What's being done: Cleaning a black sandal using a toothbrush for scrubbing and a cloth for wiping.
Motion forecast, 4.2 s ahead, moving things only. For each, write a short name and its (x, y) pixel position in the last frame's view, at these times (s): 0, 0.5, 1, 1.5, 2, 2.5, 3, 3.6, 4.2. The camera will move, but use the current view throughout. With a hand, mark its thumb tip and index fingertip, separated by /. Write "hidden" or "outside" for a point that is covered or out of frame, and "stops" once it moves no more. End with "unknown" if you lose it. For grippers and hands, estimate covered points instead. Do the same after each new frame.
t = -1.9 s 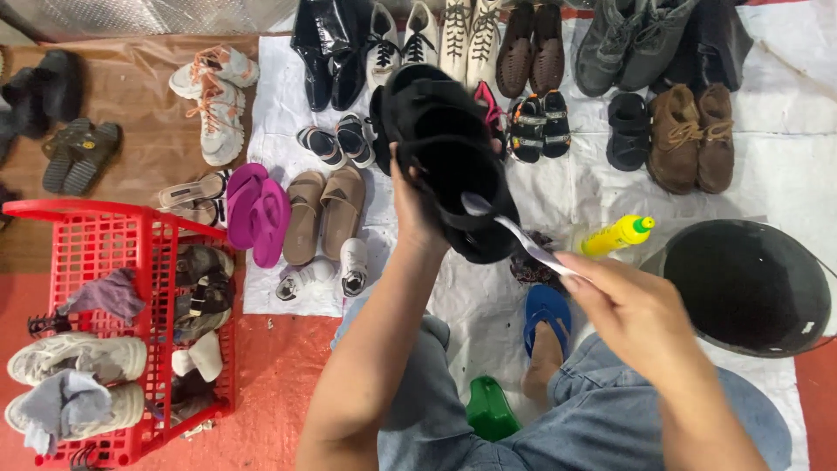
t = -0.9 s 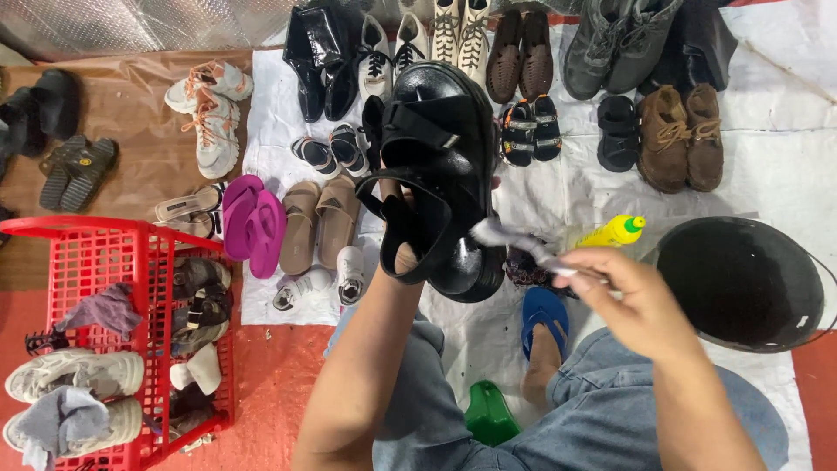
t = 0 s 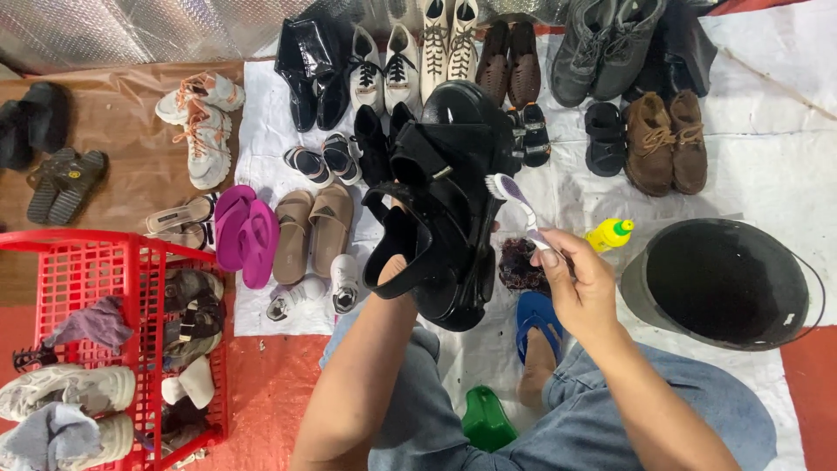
black strapped sandal: (445, 207) (488, 219) (506, 215) (480, 202) (414, 194) (379, 236) (388, 226) (450, 239) (488, 223)
white and purple toothbrush: (528, 220) (586, 165) (575, 202) (579, 183) (541, 247) (495, 253) (486, 272) stops
dark patterned cloth: (521, 266) (521, 266) (521, 266) (521, 266) (521, 266) (521, 266) (484, 175) (547, 143) (505, 142)
left hand: (439, 178)/(460, 168) (468, 188)/(480, 172) (503, 209)/(490, 177) (444, 175)/(476, 179) (401, 187)/(432, 194) (352, 222)/(382, 226) (353, 211)/(371, 213) (427, 228)/(439, 220) (488, 218)/(471, 189)
right hand: (552, 251)/(542, 230) (596, 222)/(589, 204) (587, 242)/(577, 224) (601, 236)/(599, 205) (541, 267)/(543, 260) (491, 288)/(495, 281) (509, 271)/(521, 265) (599, 188)/(604, 189) (514, 158)/(524, 116)

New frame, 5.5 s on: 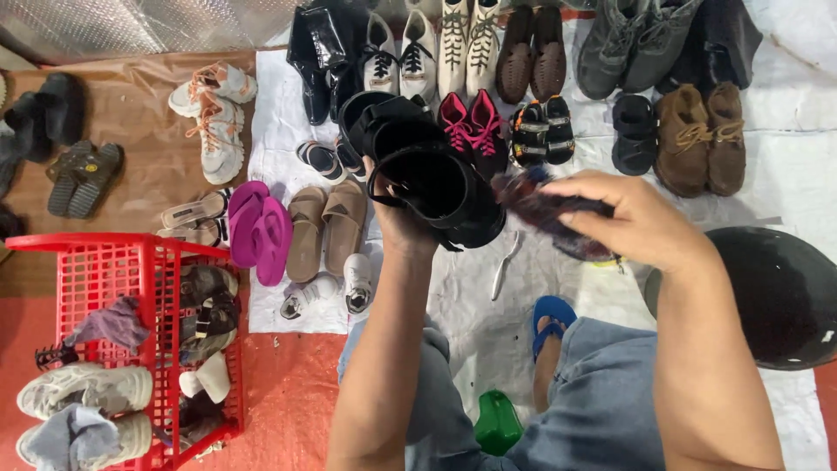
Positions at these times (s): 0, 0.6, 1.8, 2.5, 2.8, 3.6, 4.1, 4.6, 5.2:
black strapped sandal: (421, 170) (396, 168) (436, 173) (505, 220) (512, 200) (487, 184) (441, 179) (419, 170) (467, 198)
dark patterned cloth: (552, 212) (475, 224) (555, 168) (521, 169) (567, 130) (548, 196) (634, 164) (485, 213) (603, 196)
left hand: (408, 153)/(457, 152) (420, 152)/(472, 149) (400, 145)/(463, 135) (504, 197)/(482, 155) (504, 187)/(494, 155) (448, 160)/(488, 160) (399, 160)/(449, 150) (373, 164)/(420, 148) (422, 161)/(493, 153)
right hand: (567, 220)/(547, 191) (470, 233)/(470, 211) (568, 158)/(573, 132) (554, 198)/(522, 189) (595, 169)/(566, 147) (590, 219)/(577, 207) (668, 163)/(688, 111) (498, 233)/(468, 219) (614, 206)/(608, 168)

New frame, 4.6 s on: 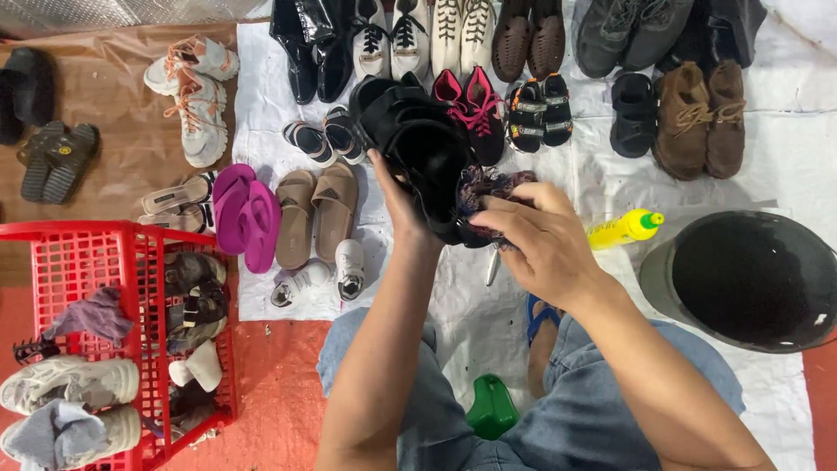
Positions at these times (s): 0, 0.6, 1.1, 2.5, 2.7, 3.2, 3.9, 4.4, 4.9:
black strapped sandal: (416, 154) (469, 184) (498, 216) (507, 195) (465, 156) (460, 166) (458, 154) (474, 188) (477, 180)
dark patterned cloth: (492, 203) (612, 184) (581, 167) (585, 186) (588, 179) (543, 264) stops
mauve purple cloth: (92, 317) (92, 317) (92, 317) (92, 317) (92, 317) (92, 317) (92, 317) (113, 313) (186, 261)
left hand: (368, 147)/(418, 131) (422, 145)/(497, 136) (485, 176)/(500, 183) (492, 170)/(494, 165) (439, 135)/(441, 131) (411, 130)/(433, 133) (253, 209)/(234, 194) (150, 318)/(123, 291) (189, 265)/(178, 252)
right hand: (501, 222)/(471, 207) (624, 194)/(619, 153) (589, 211)/(566, 194) (603, 185)/(583, 166) (610, 180)/(604, 151) (520, 200)/(514, 202) (505, 193)/(465, 174) (524, 228)/(498, 201) (525, 244)/(525, 162)

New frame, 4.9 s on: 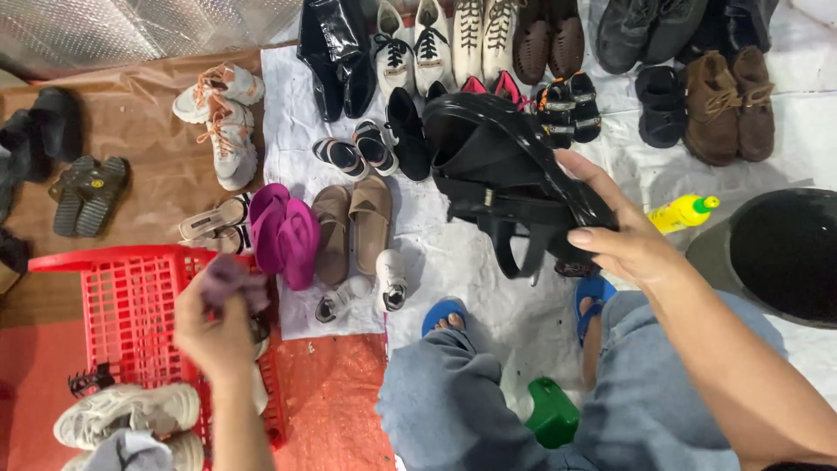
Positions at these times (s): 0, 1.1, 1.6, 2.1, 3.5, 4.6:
black strapped sandal: (513, 177) (669, 128) (592, 134) (560, 156) (603, 122) (616, 162)
mauve purple cloth: (233, 284) outside (816, 159) (568, 101) (673, 168) (592, 105)
left hand: (227, 288)/(217, 276) (679, 145)/(721, 133) (744, 198)/(780, 189) (517, 134)/(531, 99) (622, 197)/(647, 199) (478, 123)/(479, 88)
right hand: (571, 235)/(559, 154) (660, 207)/(712, 118) (631, 227)/(662, 141) (609, 223)/(622, 170) (623, 198)/(657, 193) (716, 204)/(659, 167)

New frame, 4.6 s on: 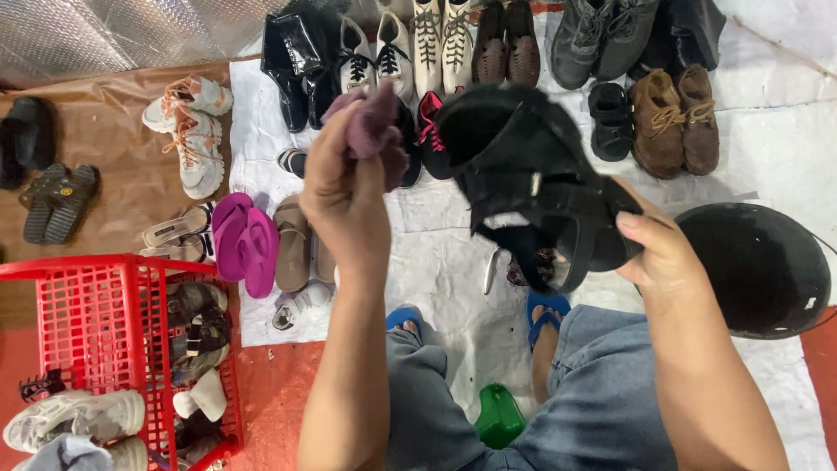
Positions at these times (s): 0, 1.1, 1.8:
black strapped sandal: (539, 181) (541, 158) (579, 120)
mauve purple cloth: (373, 128) (358, 131) (543, 169)
left hand: (380, 141)/(369, 109) (346, 151)/(333, 135) (532, 188)/(538, 156)
right hand: (623, 223)/(580, 186) (624, 197)/(578, 184) (654, 163)/(589, 156)

